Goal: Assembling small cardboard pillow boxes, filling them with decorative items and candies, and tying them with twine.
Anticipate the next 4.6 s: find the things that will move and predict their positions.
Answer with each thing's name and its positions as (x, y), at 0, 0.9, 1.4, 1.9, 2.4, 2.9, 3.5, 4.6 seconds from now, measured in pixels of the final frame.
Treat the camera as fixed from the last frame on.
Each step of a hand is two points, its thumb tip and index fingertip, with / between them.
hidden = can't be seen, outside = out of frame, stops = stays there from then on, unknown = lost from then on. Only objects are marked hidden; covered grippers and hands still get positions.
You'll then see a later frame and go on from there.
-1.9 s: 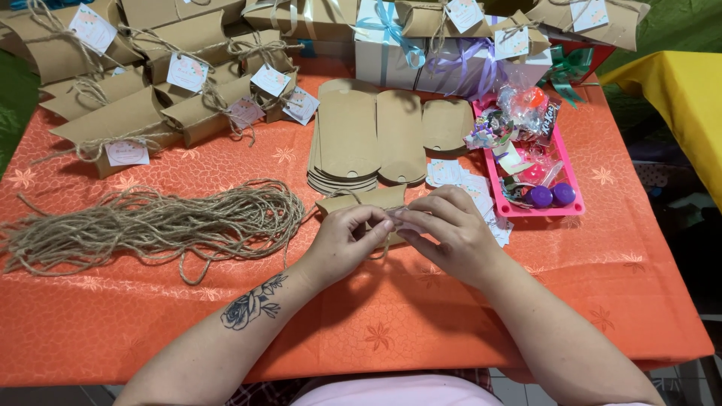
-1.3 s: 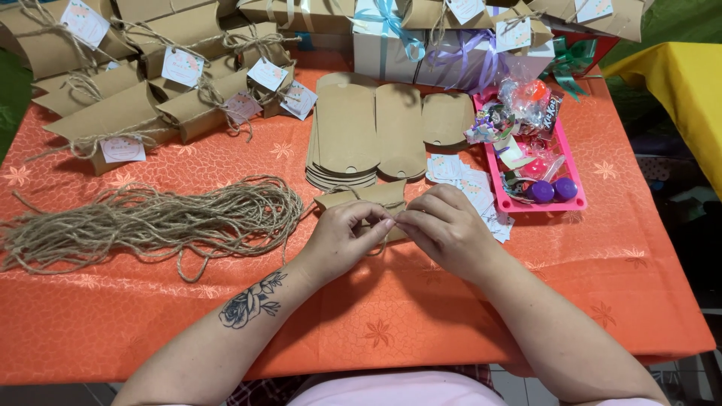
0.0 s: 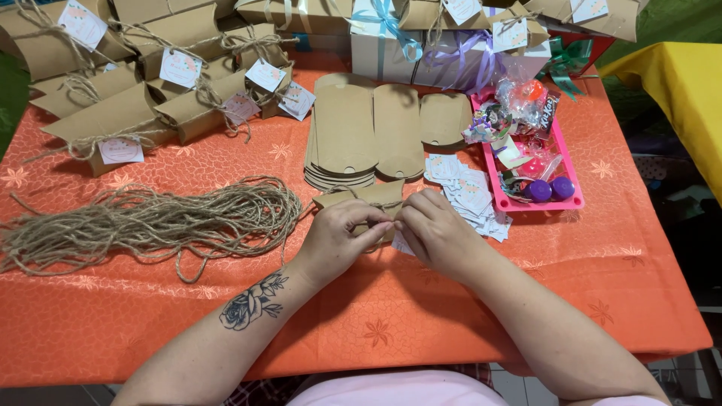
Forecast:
small kraft pillow box: (362, 208) (362, 208) (362, 208) (362, 208) (362, 208) (366, 211) (369, 215) (373, 220)
white floral gift tag: (403, 241) (395, 226) (393, 221) (395, 220) (395, 220) (395, 220) (396, 212) (387, 223)
piece of jute twine: (386, 222) (386, 215) (388, 216) (390, 218) (392, 218) (390, 216) (409, 206) (380, 221)
left hand: (388, 224)/(390, 220) (385, 217)/(384, 214) (383, 216)/(384, 214) (387, 220)/(386, 214) (387, 215)/(392, 215) (383, 213)/(381, 211) (376, 209)/(374, 210) (369, 215)/(366, 216)
right hand: (397, 221)/(402, 224) (403, 220)/(399, 200) (404, 219)/(398, 203) (401, 221)/(398, 205) (404, 221)/(401, 208) (415, 222)/(407, 207) (517, 169)/(534, 162) (474, 188)/(458, 184)

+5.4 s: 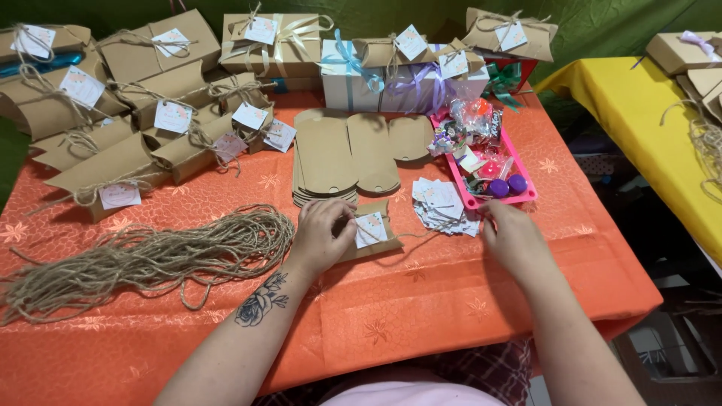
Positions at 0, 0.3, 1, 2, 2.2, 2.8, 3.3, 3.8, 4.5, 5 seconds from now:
white floral gift tag: (369, 230) (369, 232) (370, 237) (380, 244) (380, 244) (379, 246) (393, 243) stops
piece of jute twine: (363, 230) (362, 229) (350, 220) (353, 224) (355, 228) (358, 228) (364, 232) stops
left hand: (357, 225)/(351, 224) (355, 226)/(351, 225) (334, 226)/(335, 216) (334, 217)/(346, 210) (343, 225)/(350, 220) (341, 222)/(345, 217) (335, 230)/(333, 226) (337, 236)/(334, 229) (341, 231)/(344, 227) (348, 236)/(348, 232)
right hand: (486, 224)/(480, 217) (468, 239)/(466, 229) (394, 245)/(397, 240) (386, 258)/(371, 209) (384, 265)/(371, 215) (393, 237)/(394, 228) (416, 229)/(411, 229) (409, 231)/(406, 229) (408, 229)/(402, 231) (393, 229)/(391, 229)

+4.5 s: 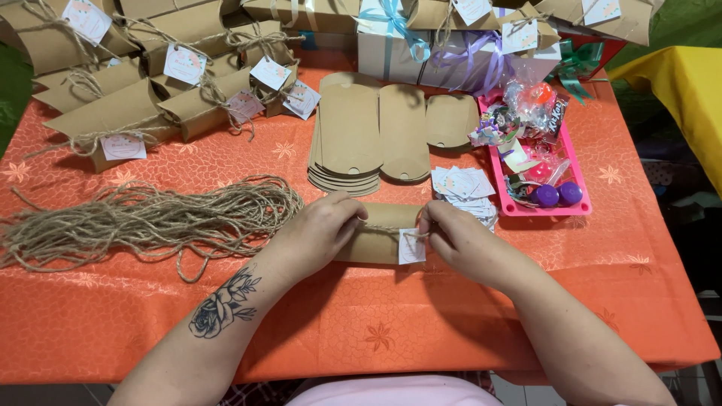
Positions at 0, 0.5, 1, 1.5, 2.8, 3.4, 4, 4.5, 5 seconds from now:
small kraft pillow box: (378, 233) (378, 233) (377, 233) (378, 231) (382, 243) (380, 247) stops
white floral gift tag: (412, 246) (410, 246) (406, 239) (414, 232) (406, 254) (410, 265) (403, 257) stops
left hand: (355, 224)/(359, 220) (362, 231)/(363, 226) (364, 229)/(363, 224) (359, 226)/(363, 208) (393, 241)/(376, 214) (397, 252)/(386, 220) (378, 225)/(400, 200) (387, 238)/(380, 229) (389, 246)/(382, 240)
right hand: (432, 233)/(424, 233) (415, 231)/(412, 230) (407, 230)/(404, 215) (410, 224)/(405, 215) (428, 221)/(426, 241) (404, 227)/(394, 224) (388, 239)/(380, 234) (391, 226)/(385, 243) (394, 229)/(400, 221)

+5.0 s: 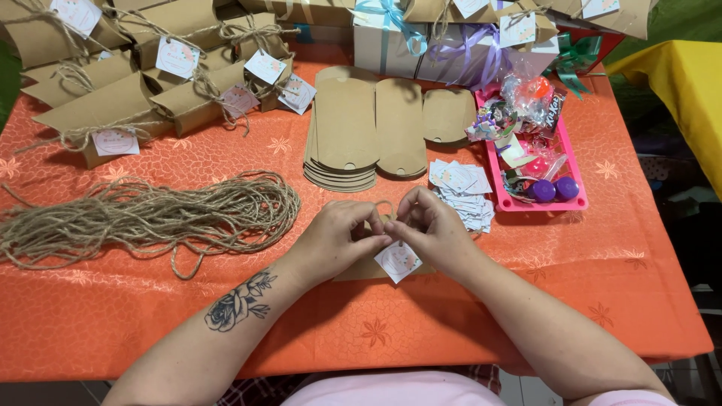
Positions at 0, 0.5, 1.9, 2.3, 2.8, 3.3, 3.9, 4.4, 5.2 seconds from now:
small kraft pillow box: (372, 248) (372, 248) (372, 248) (372, 248) (372, 248) (372, 248) (372, 248) (372, 248) (372, 189)
white floral gift tag: (398, 261) (398, 261) (398, 261) (398, 261) (398, 261) (398, 261) (398, 261) (398, 261) (412, 199)
piece of jute twine: (386, 227) (387, 225) (389, 231) (386, 231) (383, 236) (378, 237) (374, 239) (373, 239) (383, 193)
left hand: (386, 241)/(380, 235) (383, 228)/(381, 225) (377, 234)/(383, 226) (371, 229)/(376, 223) (358, 219)/(359, 217) (350, 212)/(350, 209) (349, 208)/(348, 205) (329, 213)/(328, 198) (354, 202)/(342, 176)
right hand: (391, 224)/(398, 216) (397, 231)/(393, 230) (399, 232)/(407, 241) (405, 241)/(413, 244) (412, 259)/(424, 261) (409, 270)/(420, 277) (403, 284)/(403, 288) (418, 236)/(416, 234) (407, 254)/(404, 252)

